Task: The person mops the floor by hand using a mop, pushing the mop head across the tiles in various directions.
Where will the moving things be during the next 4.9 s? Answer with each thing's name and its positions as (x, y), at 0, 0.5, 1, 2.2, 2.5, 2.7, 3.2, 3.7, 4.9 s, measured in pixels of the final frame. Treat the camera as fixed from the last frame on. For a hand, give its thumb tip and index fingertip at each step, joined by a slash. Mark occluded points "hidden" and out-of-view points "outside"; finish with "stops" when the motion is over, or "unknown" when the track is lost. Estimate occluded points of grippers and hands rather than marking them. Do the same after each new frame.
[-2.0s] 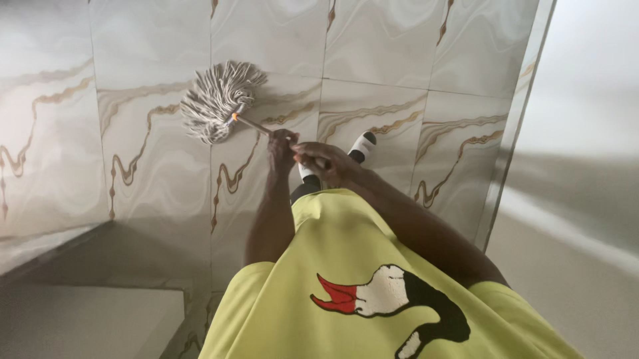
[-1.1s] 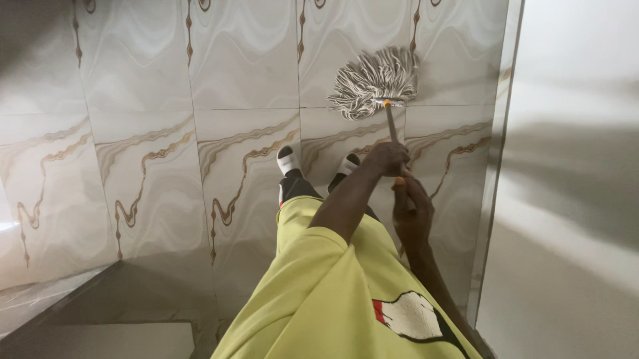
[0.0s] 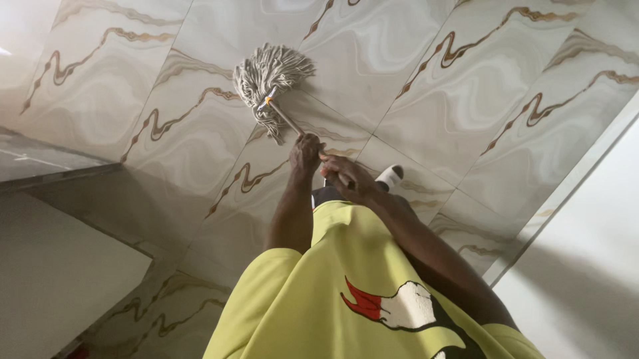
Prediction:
string mop with long handle: (268, 100) (365, 86) (503, 119) (306, 27) (309, 29) (361, 21) (518, 36) (546, 21) outside
left hand: (326, 142)/(320, 143) (419, 136)/(410, 132) (508, 194)/(504, 188) (380, 80)/(371, 85) (390, 74)/(386, 81) (433, 78)/(433, 79) (522, 124)/(524, 122) (537, 119)/(529, 115) (396, 10)/(398, 11)
right hand: (329, 173)/(326, 166) (449, 161)/(443, 147) (573, 193)/(552, 196) (390, 72)/(380, 68) (417, 51)/(405, 54) (482, 37)/(464, 47) (626, 73)/(598, 87) (618, 76)/(587, 89) outside

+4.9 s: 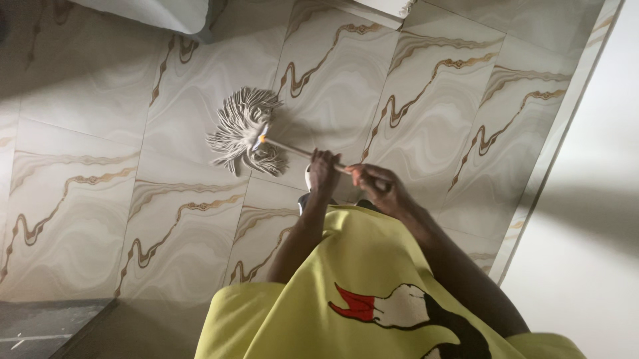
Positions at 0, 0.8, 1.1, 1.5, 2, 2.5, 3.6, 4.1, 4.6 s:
string mop with long handle: (263, 139) (364, 133) (365, 125) (363, 46) (367, 64) (364, 163) (296, 93) (316, 130) (329, 25)
left hand: (338, 159)/(340, 157) (407, 228)/(406, 224) (390, 204)/(393, 188) (284, 190)/(274, 182) (279, 272)/(267, 268) (303, 248)/(291, 239) (209, 239)/(202, 231) (236, 214)/(233, 208) (202, 263)/(196, 259)
right hand: (358, 178)/(349, 176) (431, 254)/(427, 246) (416, 253)/(417, 244) (401, 152)/(398, 153) (389, 187)/(392, 173) (431, 289)/(434, 266) (348, 231)/(353, 214) (351, 274)/(355, 260) (316, 124)/(325, 115)

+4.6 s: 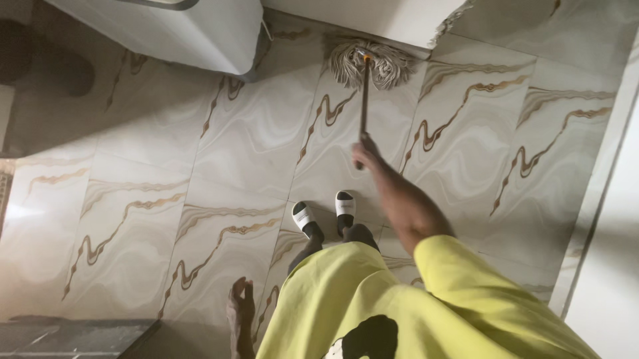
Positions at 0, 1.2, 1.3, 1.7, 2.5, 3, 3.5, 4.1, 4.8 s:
string mop with long handle: (366, 59) (319, 99) (329, 122) (332, 135) (309, 86) (338, 166) (317, 63) (309, 143) (264, 172)
left hand: (250, 280)/(243, 276) (255, 286)/(248, 282) (256, 279)/(250, 275) (271, 264)/(265, 260) (250, 307)/(244, 304) (256, 287)/(251, 283) (258, 317)/(252, 314) (255, 339)/(250, 337) outside
right hand: (355, 148)/(363, 139) (401, 218)/(400, 191) (411, 250)/(413, 222) (404, 261)/(408, 239) (359, 188)/(362, 176) (397, 298)/(401, 280) (341, 141)/(345, 130) (387, 265)/(386, 245) (289, 217)/(297, 215)

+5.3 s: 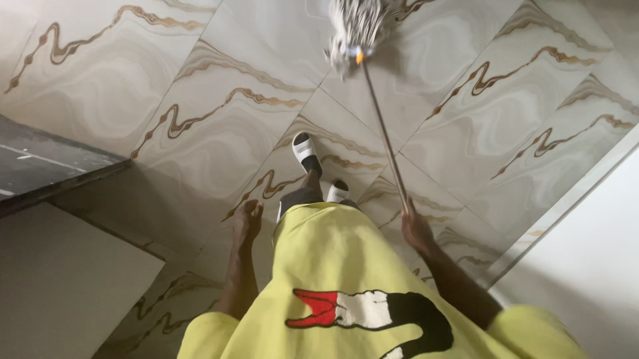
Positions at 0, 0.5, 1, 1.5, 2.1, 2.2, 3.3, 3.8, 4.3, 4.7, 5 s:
string mop with long handle: (360, 58) (335, 93) (305, 23) (351, 131) (393, 123) (400, 104) (435, 165) (474, 124) (489, 164) (500, 190) (502, 173)
left hand: (262, 205)/(257, 202) (276, 241)/(270, 239) (262, 234)/(256, 229) (268, 252)/(261, 248) (278, 270)/(270, 262) (273, 270)/(265, 262) (302, 251)/(295, 239) (268, 273)/(260, 263) (413, 282)/(406, 267) (424, 291)/(419, 276) (431, 241)/(428, 247)
right hand: (401, 213)/(411, 194) (402, 228)/(408, 209) (342, 102)/(344, 94) (405, 263)/(410, 244) (409, 249)/(414, 235) (408, 221)/(415, 209) (392, 296)/(403, 284) (429, 165)/(425, 165) (424, 254)/(420, 245) (417, 252)/(414, 247) (416, 202)/(421, 204)

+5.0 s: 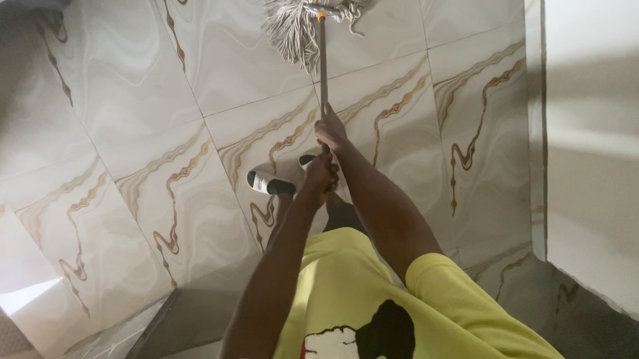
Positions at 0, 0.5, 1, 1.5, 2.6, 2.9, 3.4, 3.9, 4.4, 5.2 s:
string mop with long handle: (321, 19) (313, 88) (349, 48) (384, 74) (255, 100) (202, 120) (186, 189) (271, 152) (263, 192) (248, 187)
left hand: (326, 155)/(332, 161) (262, 269)/(266, 267) (322, 190)/(321, 186) (306, 225)/(298, 211) (263, 197)/(274, 194) (233, 290)/(246, 283) (224, 358)/(222, 346) (257, 287)/(255, 275) (222, 340)/(222, 329) (211, 358)/(202, 337)
right hand: (312, 126)/(317, 122) (269, 218)/(288, 196) (322, 132)/(331, 119) (315, 182)/(325, 173) (267, 141)/(275, 116) (239, 228)/(244, 198) (216, 278)/(220, 257) (277, 210)/(280, 204) (246, 265)/(250, 270) (224, 261)/(234, 249)

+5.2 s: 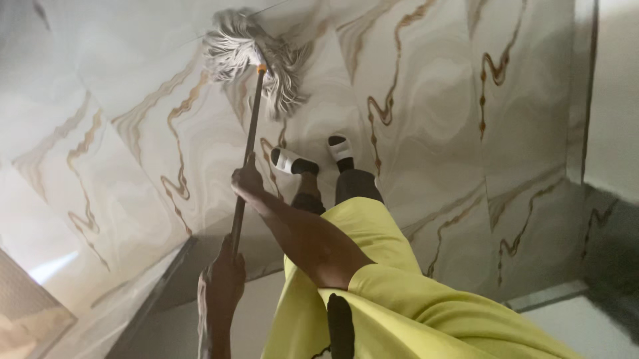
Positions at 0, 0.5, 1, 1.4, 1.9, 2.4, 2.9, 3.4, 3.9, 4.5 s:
string mop with long handle: (262, 69) (462, 75) (430, 120) (304, 119) (223, 181) (283, 146) (371, 190) (323, 190) (245, 200) (350, 170)
left hand: (241, 255)/(228, 233) (368, 201)/(365, 183) (329, 244)/(324, 228) (293, 308)/(282, 295) (265, 351)/(260, 340) (287, 316)/(276, 291) (307, 288)/(307, 280) (255, 341)/(254, 322) outside/(287, 344) (340, 336)/(325, 310)
right hand: (240, 176)/(250, 162) (371, 145)/(375, 143) (339, 186)/(352, 180) (281, 231)/(290, 211) (248, 273)/(252, 245) (289, 223)/(298, 204) (329, 228)/(336, 223) (276, 256)/(276, 255) (276, 280)/(272, 258) (325, 238)/(334, 221)

